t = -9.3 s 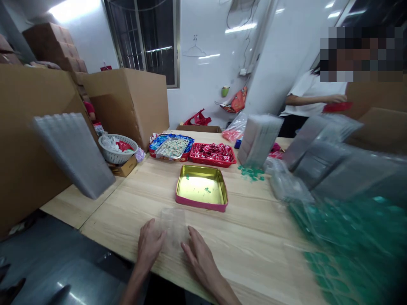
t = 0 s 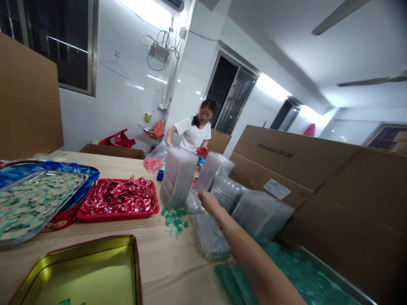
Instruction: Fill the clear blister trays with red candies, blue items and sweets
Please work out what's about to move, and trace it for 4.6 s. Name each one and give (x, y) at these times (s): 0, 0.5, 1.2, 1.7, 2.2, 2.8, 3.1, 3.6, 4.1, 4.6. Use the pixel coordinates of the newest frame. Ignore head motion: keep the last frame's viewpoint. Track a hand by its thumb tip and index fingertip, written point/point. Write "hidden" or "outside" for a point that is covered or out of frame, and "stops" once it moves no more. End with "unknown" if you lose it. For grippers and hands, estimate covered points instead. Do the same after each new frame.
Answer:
right hand: (199, 201)/(200, 201) outside outside outside unknown

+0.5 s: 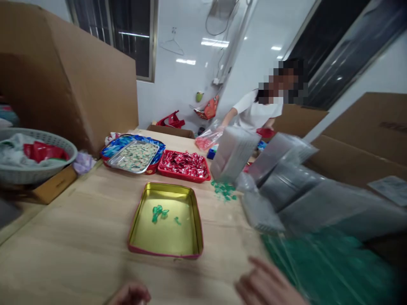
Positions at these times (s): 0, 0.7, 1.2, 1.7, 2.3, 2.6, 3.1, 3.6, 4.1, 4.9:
right hand: (247, 288)/(235, 286) (172, 224)/(167, 216) (169, 216)/(168, 214) outside outside outside outside outside outside outside

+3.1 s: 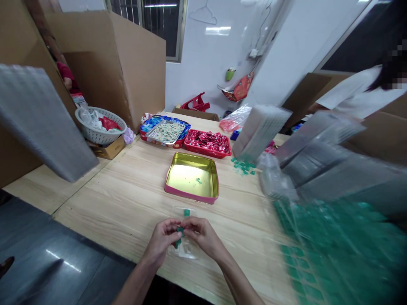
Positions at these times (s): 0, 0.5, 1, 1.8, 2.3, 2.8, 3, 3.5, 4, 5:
small green piece: (181, 230) (190, 219) (186, 218) (185, 217) stops
small green piece: hidden (180, 235) (177, 235) (177, 234) (181, 233) (185, 225) (186, 225) (186, 226) (188, 220) (188, 220)
small green piece: (177, 243) (177, 243) (174, 241) (174, 241) (177, 244) (173, 239) (173, 237) (174, 238) (185, 237) (189, 228)
left hand: (184, 233)/(182, 225) (182, 231)/(180, 227) (178, 232)/(177, 227) (177, 231)/(177, 225) (184, 236)/(183, 225) (178, 227)/(176, 225) (177, 227)/(175, 225) (178, 227)/(175, 226) (188, 232)/(184, 233) (188, 229)/(189, 229)
right hand: (182, 230)/(180, 228) (193, 221)/(190, 220) (189, 218)/(184, 222) (186, 218)/(187, 221) (180, 238)/(179, 237) (191, 226)/(186, 226) (191, 225)/(186, 228) (190, 227)/(184, 230) (186, 240)/(184, 236) (195, 232)/(188, 233)

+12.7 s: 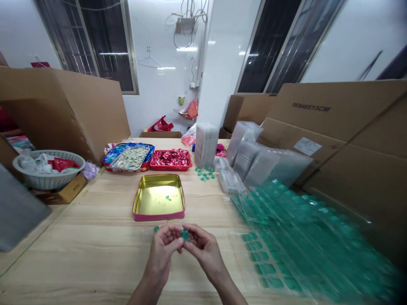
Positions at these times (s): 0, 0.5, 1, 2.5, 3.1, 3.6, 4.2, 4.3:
small green pieces: (185, 236) (180, 238) (181, 238) (169, 249) (165, 252) (159, 248) (155, 256) (154, 257)
left hand: (185, 238)/(182, 232) (181, 243)/(179, 238) (180, 244)/(178, 241) (171, 249)/(169, 253) (166, 252)/(161, 257) (160, 252)/(157, 250) (153, 254)/(151, 255) (152, 253)/(148, 255)
right hand: (183, 245)/(183, 227) (181, 240)/(182, 242) (183, 233)/(183, 236) (175, 244)/(172, 252) (174, 231)/(174, 239) (162, 252)/(160, 257) (159, 241)/(156, 247) (158, 237)/(159, 244)

